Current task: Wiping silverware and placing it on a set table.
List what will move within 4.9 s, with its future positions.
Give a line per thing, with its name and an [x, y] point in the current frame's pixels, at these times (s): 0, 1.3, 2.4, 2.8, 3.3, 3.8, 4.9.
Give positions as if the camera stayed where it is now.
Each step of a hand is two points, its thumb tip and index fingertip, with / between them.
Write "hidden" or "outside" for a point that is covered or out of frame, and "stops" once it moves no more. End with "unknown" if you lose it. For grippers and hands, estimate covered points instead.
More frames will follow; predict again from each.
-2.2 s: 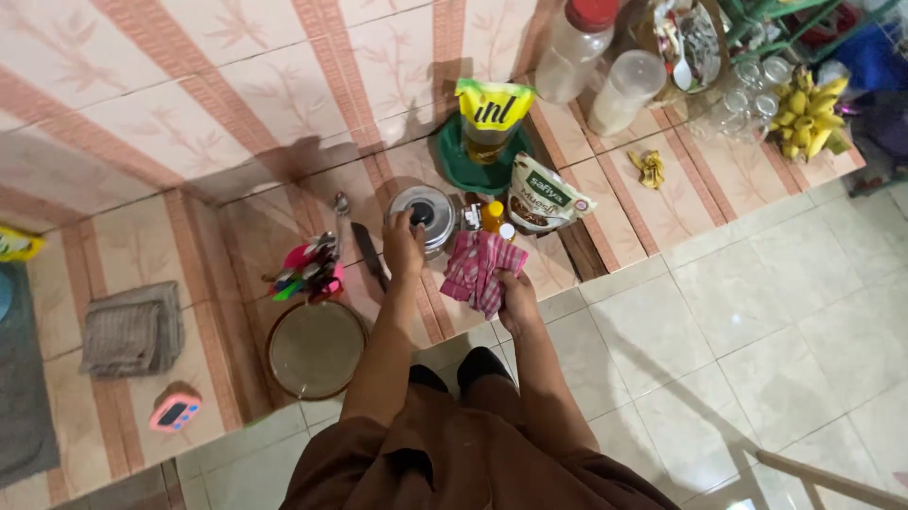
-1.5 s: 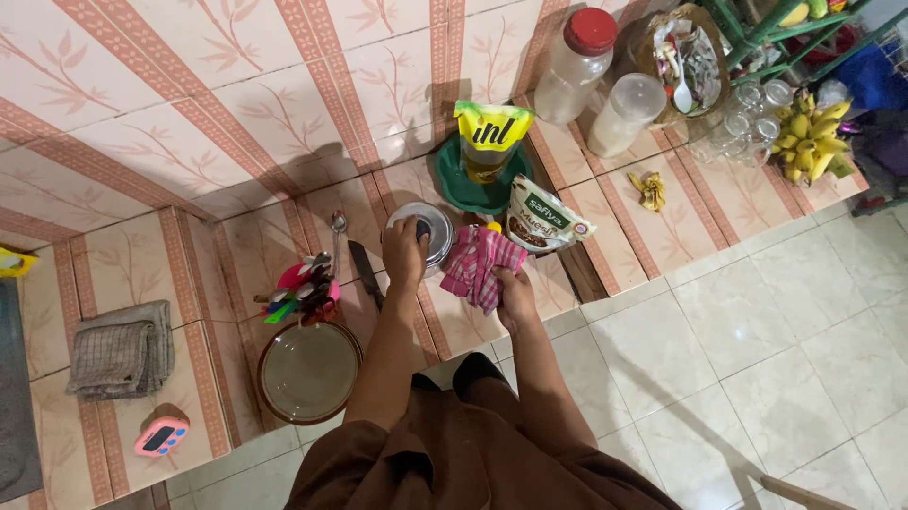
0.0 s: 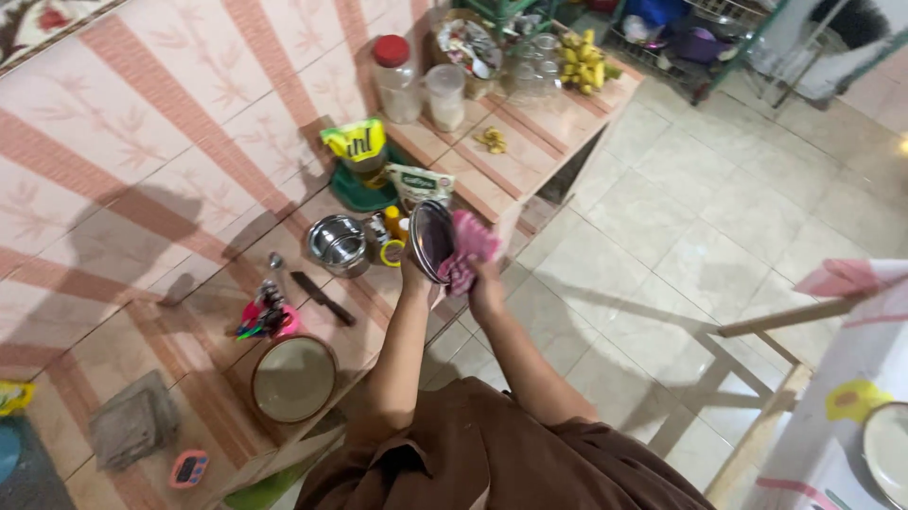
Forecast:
steel pot lid with black knob: [431, 241] [557, 194] [525, 149] [521, 175] [526, 178] [517, 175] [519, 162]
stainless steel pot: [339, 244] [339, 244] [339, 244] [339, 244] [339, 244] [339, 244] [372, 218]
pink checkered cloth: [468, 251] [597, 212] [544, 161] [536, 184] [545, 183] [558, 153] [449, 124]
left hand: [412, 231]/[430, 219] [536, 195]/[531, 196] [495, 176]/[492, 177] [496, 203]/[488, 210] [500, 201]/[494, 208] [492, 193]/[479, 202] [369, 220]/[364, 237]
right hand: [476, 253]/[468, 261] [609, 204]/[604, 195] [540, 152]/[538, 144] [529, 179]/[530, 176] [542, 179]/[544, 174] [558, 142]/[563, 142] [449, 108]/[451, 105]

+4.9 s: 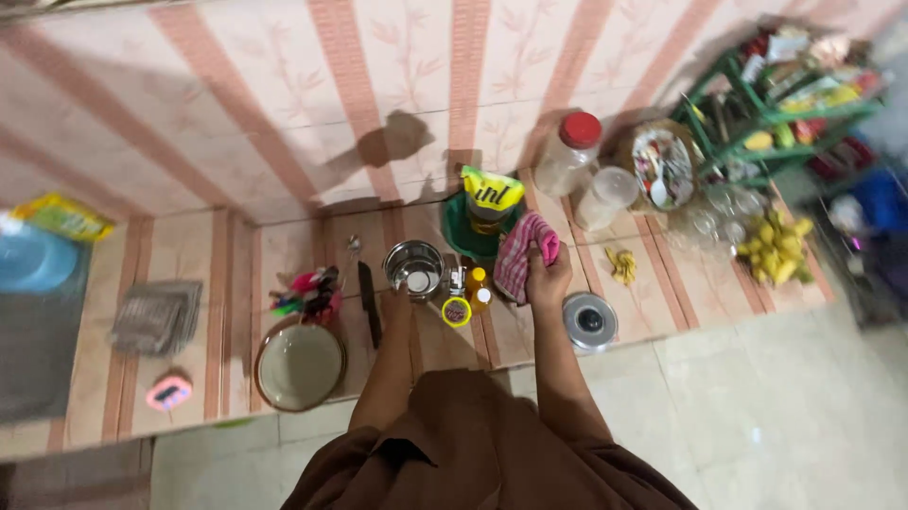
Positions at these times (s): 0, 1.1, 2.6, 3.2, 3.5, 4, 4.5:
stainless steel pot: [413, 269] [467, 331] [397, 310] [443, 361] [520, 373] [637, 413] [671, 361]
pink checkered cloth: [525, 255] [528, 306] [463, 356] [508, 364] [593, 399] [709, 463] [717, 401]
left hand: [406, 273]/[395, 282] [432, 332]/[440, 328] [354, 326]/[373, 312] [408, 328]/[422, 318] [487, 351]/[495, 339] [608, 386]/[603, 382] [650, 340]/[643, 336]
right hand: [535, 241]/[539, 238] [530, 323]/[524, 295] [465, 362]/[461, 338] [514, 376]/[508, 359] [607, 403]/[600, 386] [696, 464]/[713, 451] [719, 389]/[713, 392]

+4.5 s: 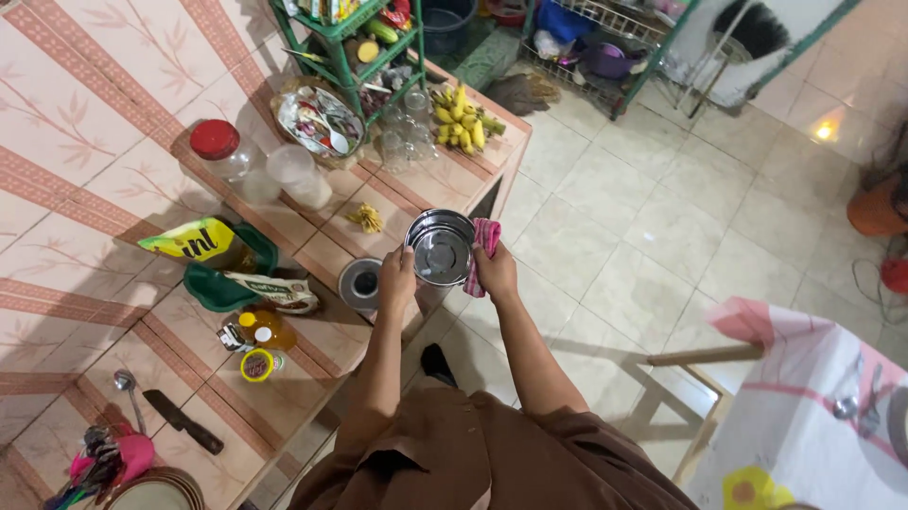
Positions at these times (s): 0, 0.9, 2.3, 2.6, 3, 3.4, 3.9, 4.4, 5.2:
steel pot lid with black knob: [363, 283] [363, 283] [366, 263] [346, 199] [415, 167] [418, 171] [414, 166] [406, 186] [591, 244]
stainless steel pot: [441, 248] [396, 184] [423, 192] [423, 192] [423, 192] [423, 192] [423, 192] [412, 203] [578, 252]
pink checkered cloth: [484, 252] [430, 175] [468, 144] [487, 148] [483, 132] [469, 129] [444, 157] [439, 182] [617, 282]
left hand: [409, 246]/[410, 245] [365, 187]/[381, 202] [376, 265]/[362, 257] [359, 208]/[344, 195] [422, 178]/[413, 167] [421, 181]/[412, 168] [420, 180]/[409, 166] [384, 201]/[372, 200] [560, 232]/[568, 215]
right hand: [476, 243]/[480, 247] [422, 167]/[430, 173] [471, 140]/[468, 132] [491, 144]/[488, 137] [485, 128]/[481, 126] [468, 121]/[463, 121] [442, 150]/[442, 155] [436, 177]/[431, 179] [614, 280]/[613, 275]

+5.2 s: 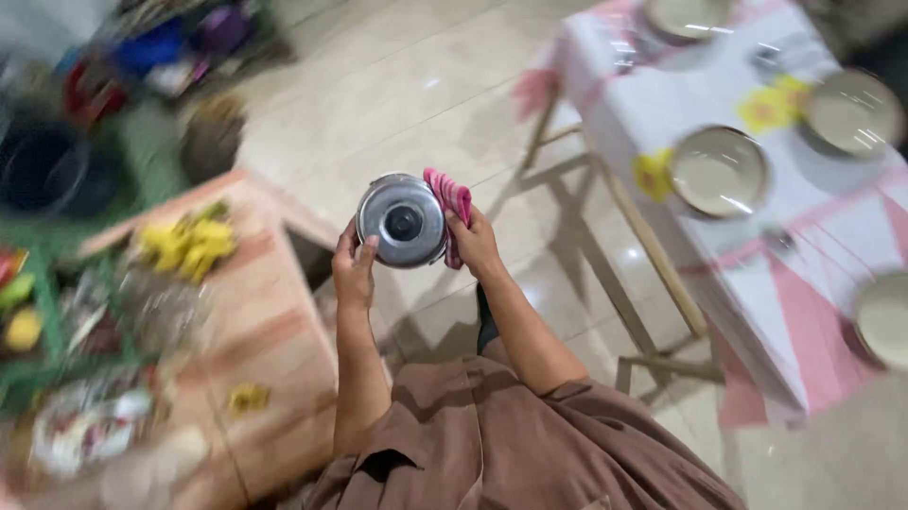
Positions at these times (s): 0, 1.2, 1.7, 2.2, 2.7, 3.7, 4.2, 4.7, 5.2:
steel pot lid with black knob: [402, 221] [881, 189] [869, 166] [866, 171] [878, 172] outside outside stops
stainless steel pot: [404, 231] [841, 205] [831, 179] [827, 184] [834, 186] [860, 219] [878, 220] stops
pink checkered cloth: [451, 207] outside [890, 205] [896, 208] outside outside outside outside outside
left hand: [375, 237]/[361, 216] [879, 160]/[876, 154] [882, 128]/[880, 130] [879, 136]/[873, 133] [872, 140]/[863, 136] [896, 186]/[889, 171] [893, 178]/[879, 170] outside [729, 479]/[723, 471]
right hand: [448, 210]/[443, 205] outside [905, 197]/[896, 200] [906, 200]/[897, 201] outside outside outside outside outside

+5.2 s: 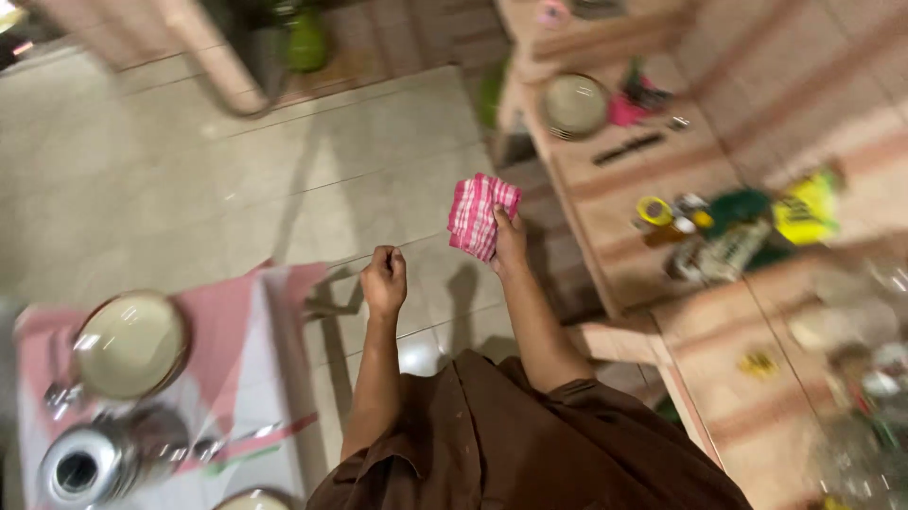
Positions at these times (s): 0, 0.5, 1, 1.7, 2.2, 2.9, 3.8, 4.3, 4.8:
pink checkered cloth: [481, 214] [638, 247] [672, 287] [726, 378] [732, 402] outside [876, 414] [711, 266] [613, 194]
clear glass mug: hidden hidden hidden hidden hidden [889, 436] [827, 387] [654, 290] [580, 233]
left hand: [396, 250]/[395, 255] [587, 224]/[580, 226] [648, 247]/[641, 246] [746, 344]/[735, 341] [792, 389]/[785, 382] [861, 453]/[902, 445] [818, 379]/[809, 368] [642, 262]/[646, 265] [552, 217]/[563, 218]
right hand: [497, 204]/[493, 195] [660, 247]/[658, 238] [690, 295]/[690, 292] [744, 395]/[742, 394] [746, 419]/[743, 425] outside [862, 420]/[880, 407] [696, 300]/[719, 270] [616, 223]/[608, 206]

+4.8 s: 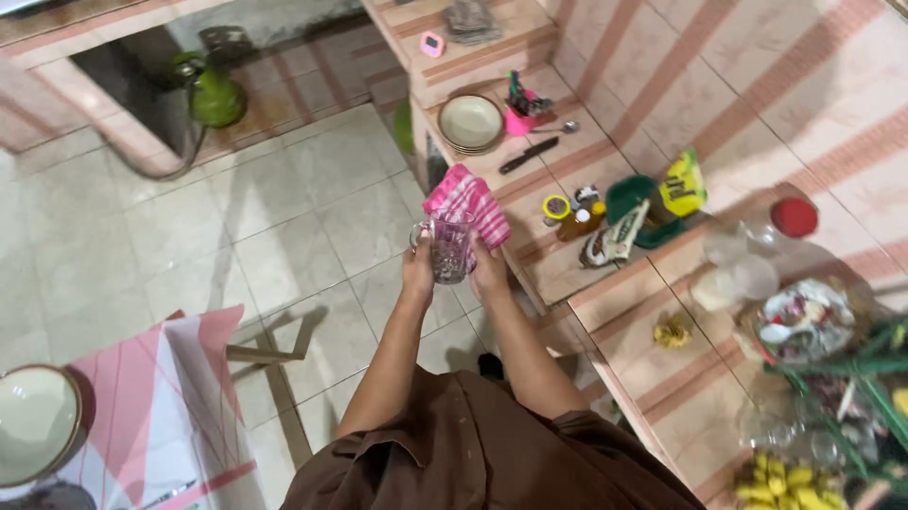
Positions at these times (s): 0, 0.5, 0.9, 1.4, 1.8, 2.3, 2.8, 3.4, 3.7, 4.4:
pink checkered cloth: [470, 205] [435, 187] [411, 202] [360, 305] [294, 439] outside outside outside outside outside
clear glass mug: [450, 246] [426, 229] [412, 248] [331, 327] [273, 481] outside outside outside outside outside
left hand: [422, 235]/[436, 234] [400, 221]/[411, 221] [382, 240]/[396, 252] [307, 341]/[322, 336] [272, 489]/[277, 481] outside outside outside outside outside
right hand: [476, 232]/[469, 218] [447, 213]/[445, 218] [421, 222]/[414, 195] [363, 318]/[348, 309] [297, 440]/[268, 442] outside outside outside outside outside

